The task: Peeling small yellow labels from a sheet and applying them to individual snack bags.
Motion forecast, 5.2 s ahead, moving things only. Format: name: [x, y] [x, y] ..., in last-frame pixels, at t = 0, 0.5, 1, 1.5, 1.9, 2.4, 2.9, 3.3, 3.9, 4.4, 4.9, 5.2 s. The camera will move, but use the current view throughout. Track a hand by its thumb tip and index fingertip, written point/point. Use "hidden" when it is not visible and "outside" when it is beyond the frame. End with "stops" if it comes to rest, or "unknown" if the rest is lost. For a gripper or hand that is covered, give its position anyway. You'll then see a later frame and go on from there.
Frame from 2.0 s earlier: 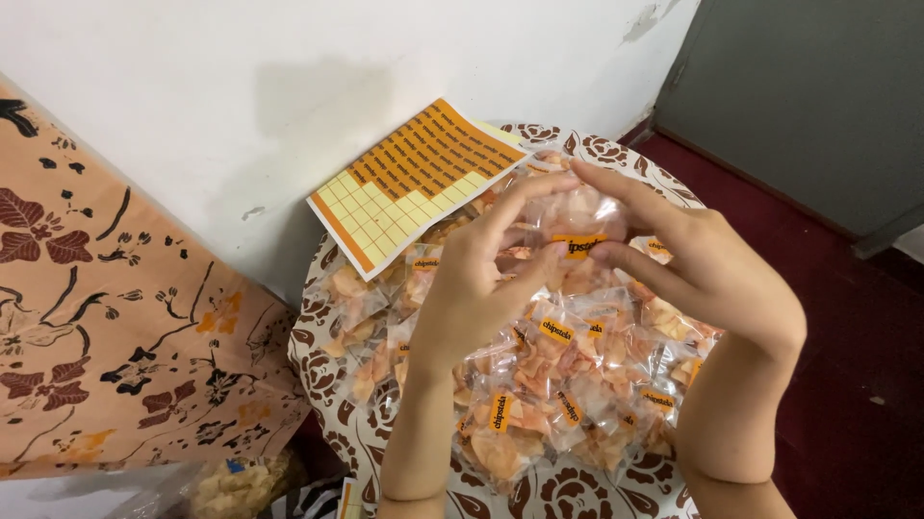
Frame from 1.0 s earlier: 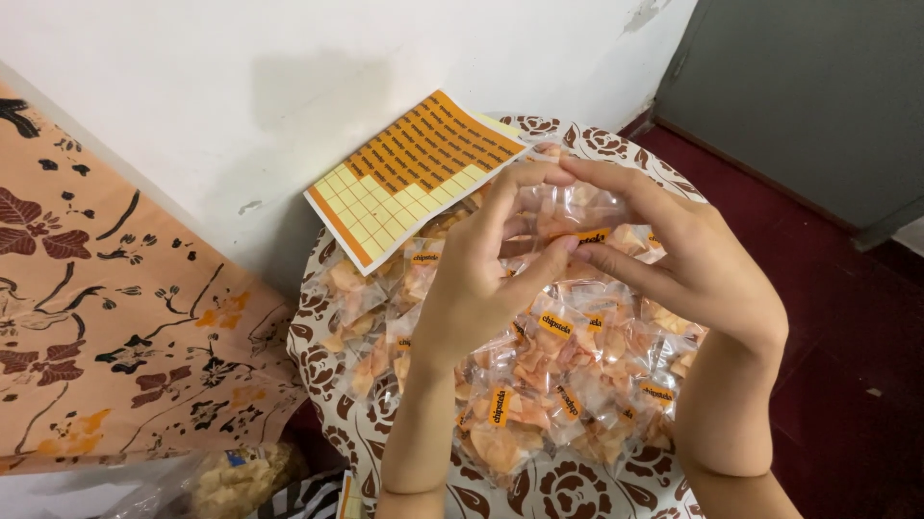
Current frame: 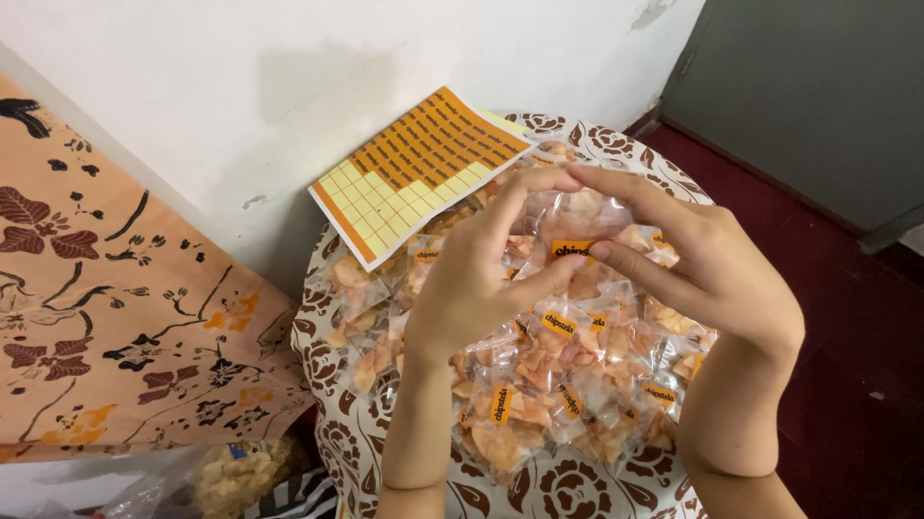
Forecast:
left hand: [584, 261]/[573, 184] [575, 254]/[570, 188] [575, 257]/[576, 193] [578, 259]/[579, 200] [575, 252]/[575, 202] [573, 244]/[581, 202] [567, 241]/[567, 199] [555, 230]/[566, 193] [563, 249]/[552, 190] [575, 259]/[559, 184] [566, 252]/[555, 187] [550, 250]/[551, 189]
right hand: [597, 251]/[581, 171] [601, 259]/[586, 167] [605, 263]/[592, 158] [596, 278]/[580, 177] [593, 275]/[575, 176] [605, 263]/[584, 179] [595, 267]/[581, 178] [595, 269]/[578, 181] [577, 277]/[568, 178] [590, 244]/[567, 179] [578, 250]/[561, 174] [585, 251]/[561, 176]

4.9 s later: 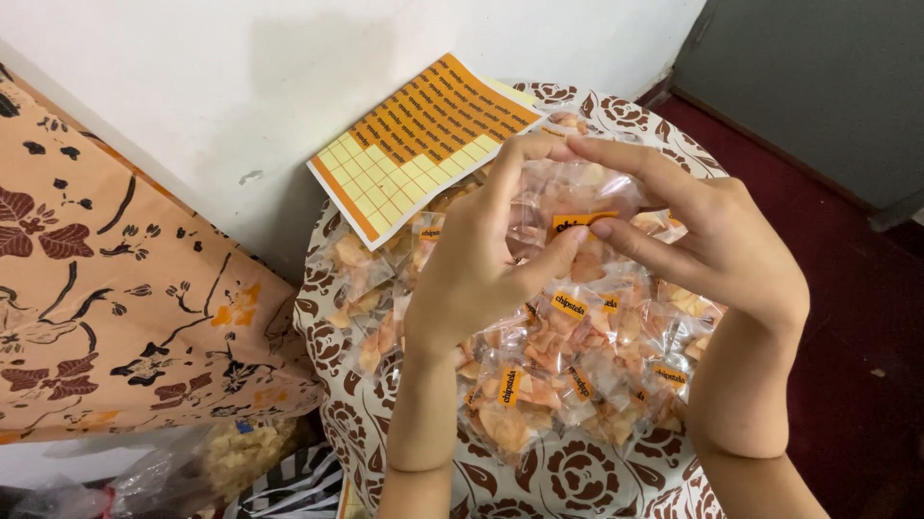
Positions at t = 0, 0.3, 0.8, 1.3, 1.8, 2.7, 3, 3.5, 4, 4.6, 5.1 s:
left hand: [584, 234]/[575, 163] [567, 231]/[571, 165] [580, 230]/[568, 169] [566, 228]/[564, 180] [572, 239]/[565, 174] [572, 221]/[570, 179] [557, 239]/[574, 187] [578, 251]/[580, 183] [563, 254]/[576, 189] [575, 247]/[580, 183] [563, 237]/[579, 177]
right hand: [596, 231]/[580, 148] [602, 232]/[580, 150] [602, 237]/[572, 157] [599, 235]/[570, 157] [592, 238]/[567, 152] [590, 249]/[573, 152] [604, 238]/[577, 160] [597, 265]/[581, 158] [608, 250]/[580, 162] [600, 262]/[584, 161] [604, 238]/[578, 154]

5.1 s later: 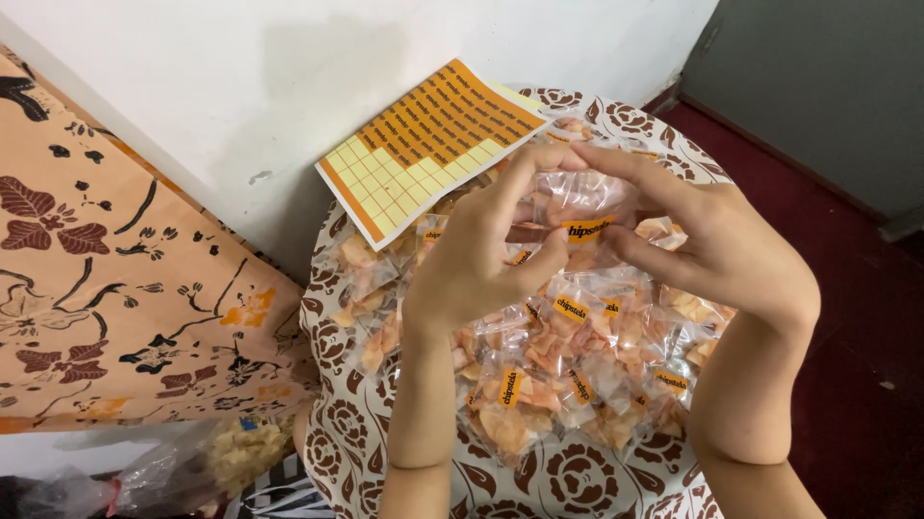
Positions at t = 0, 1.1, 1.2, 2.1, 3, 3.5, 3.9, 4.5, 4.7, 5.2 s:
clear snack bag with yellow label: [583, 212] [584, 214] [582, 215] [581, 212] [574, 207] [554, 203] [527, 201] [514, 217] stops
sheet of yellow labels: [429, 151] [429, 151] [429, 151] [429, 151] [429, 151] [429, 151] [429, 151] [425, 139] [424, 136] [422, 128]
left hand: [564, 235]/[581, 176] [579, 237]/[583, 182] [579, 233]/[577, 183] [584, 238]/[580, 177] [570, 231]/[571, 172] [552, 215]/[546, 173] [520, 214]/[509, 181] [472, 191]/[467, 190] [479, 201]/[465, 201] [488, 202]/[463, 184]
right hand: [605, 237]/[581, 155] [606, 250]/[583, 160] [608, 253]/[580, 167] [594, 253]/[583, 161] [594, 225]/[570, 155] [572, 222]/[546, 143] [548, 220]/[525, 152] [509, 199]/[496, 145] [502, 200]/[492, 152] [504, 195]/[499, 145]

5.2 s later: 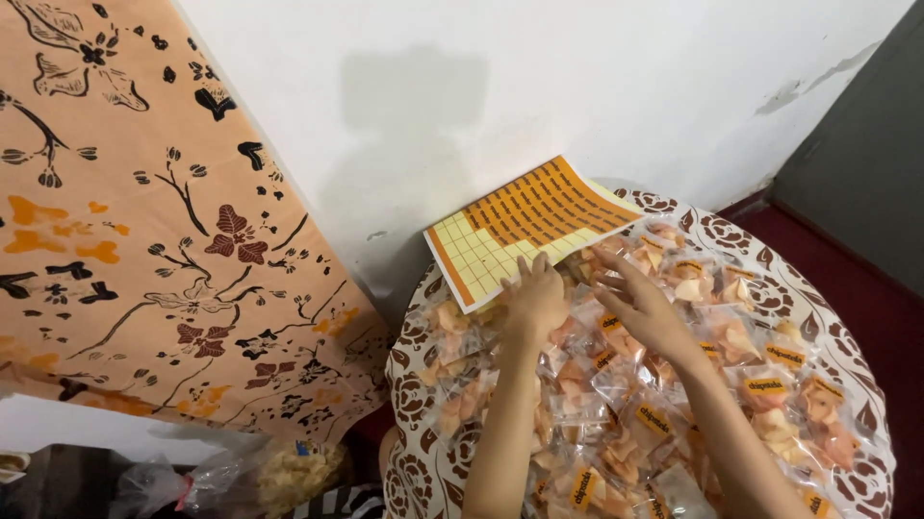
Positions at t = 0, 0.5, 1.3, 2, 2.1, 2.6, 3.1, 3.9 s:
sheet of yellow labels: [530, 229] [594, 240] [654, 255] [636, 284] [641, 290] [634, 288] [644, 307] [630, 296]
small yellow label: hidden hidden [748, 248] [719, 240] [718, 246] [723, 254] [742, 287] [723, 285]
left hand: [574, 296]/[550, 273] [636, 332]/[607, 294] [725, 316]/[674, 231] [706, 297]/[704, 245] [700, 296]/[706, 249] [705, 304]/[716, 261] [728, 333]/[739, 303] [702, 326]/[720, 306]
right hand: [595, 298]/[595, 251] [654, 258]/[683, 198] [716, 298]/[722, 278] [722, 301]/[698, 289] [713, 304]/[713, 326] [721, 310]/[704, 304] [743, 335]/[723, 329] [730, 336]/[707, 317]

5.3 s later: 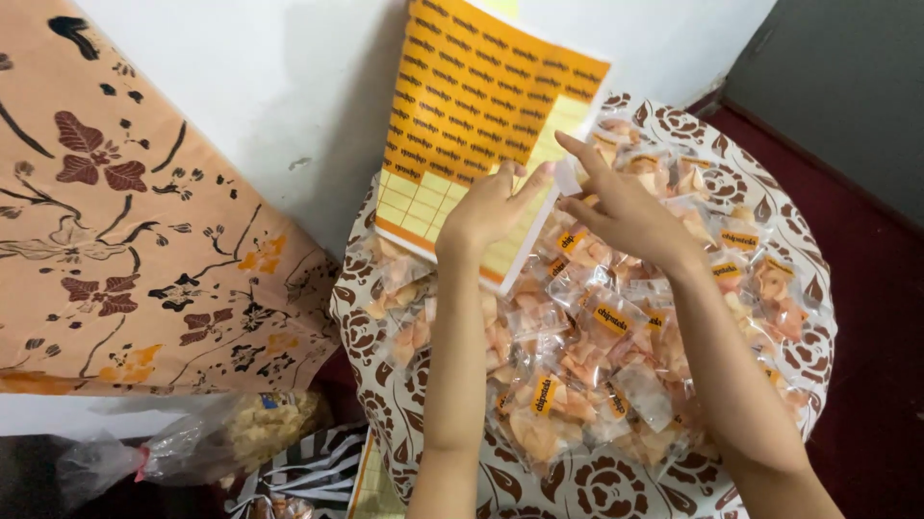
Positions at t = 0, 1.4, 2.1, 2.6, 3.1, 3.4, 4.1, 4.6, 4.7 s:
sheet of yellow labels: [479, 141] [482, 122] stops
small yellow label: [567, 176] [669, 259] [643, 206] [656, 182] [682, 211] [764, 144] [751, 68] [793, 54] [762, 62]
clear unlabeled snack bag: hidden [669, 181] [673, 173] [642, 196] [629, 238] [639, 196] [651, 193] [661, 177] [654, 171]
left hand: [556, 162]/[521, 178] [671, 246]/[665, 218] [635, 200]/[649, 172] [636, 167]/[655, 155] [635, 193]/[661, 207] [654, 206]/[660, 169] [642, 188]/[647, 128] [679, 234]/[688, 161] [662, 219]/[670, 151]
right hand: [559, 209]/[553, 140] [684, 193]/[676, 168] [693, 180]/[682, 122] [680, 178]/[704, 92] [692, 220]/[690, 214] [733, 197]/[780, 139] [662, 219]/[770, 75] [688, 182]/[814, 60] [670, 213]/[786, 68]

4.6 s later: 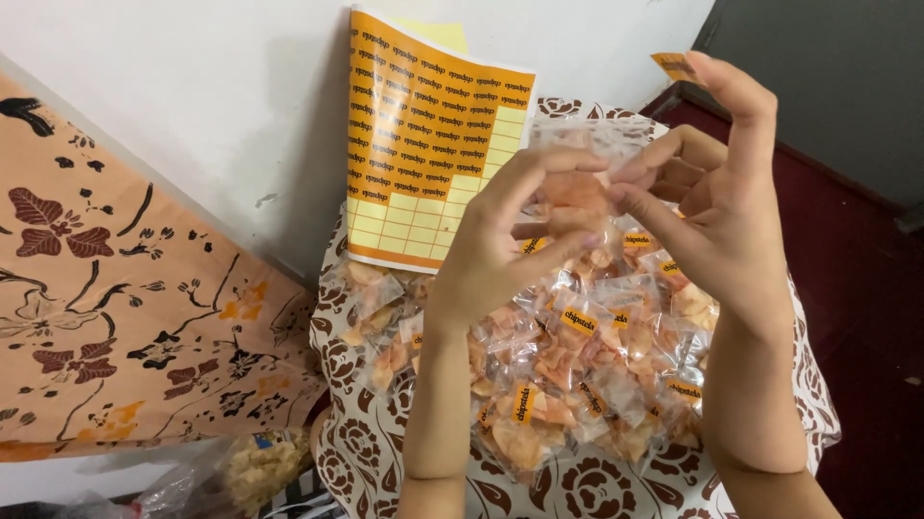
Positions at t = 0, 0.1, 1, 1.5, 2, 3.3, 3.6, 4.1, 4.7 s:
small yellow label: [674, 66] [649, 76] [631, 88] [627, 89] [638, 83] [742, 24] [742, 30] [756, 31] [771, 32]
clear unlabeled snack bag: [582, 187] [576, 182] [567, 175] [582, 185] [581, 207] [607, 180] [601, 180] [605, 185] [593, 174]
left hand: [607, 238]/[602, 170] [592, 225]/[586, 163] [577, 250]/[554, 131] [579, 257]/[572, 142] [571, 272]/[579, 157] [595, 204]/[603, 162] [584, 196]/[595, 166] [582, 222]/[599, 154] [583, 218]/[584, 142]
right hand: [610, 188]/[689, 72] [599, 218]/[666, 81] [607, 243]/[640, 89] [622, 247]/[639, 90] [626, 271]/[642, 80] [625, 176]/[768, 26] [651, 171]/[768, 36] [640, 166]/[779, 34] [723, 145]/[797, 42]

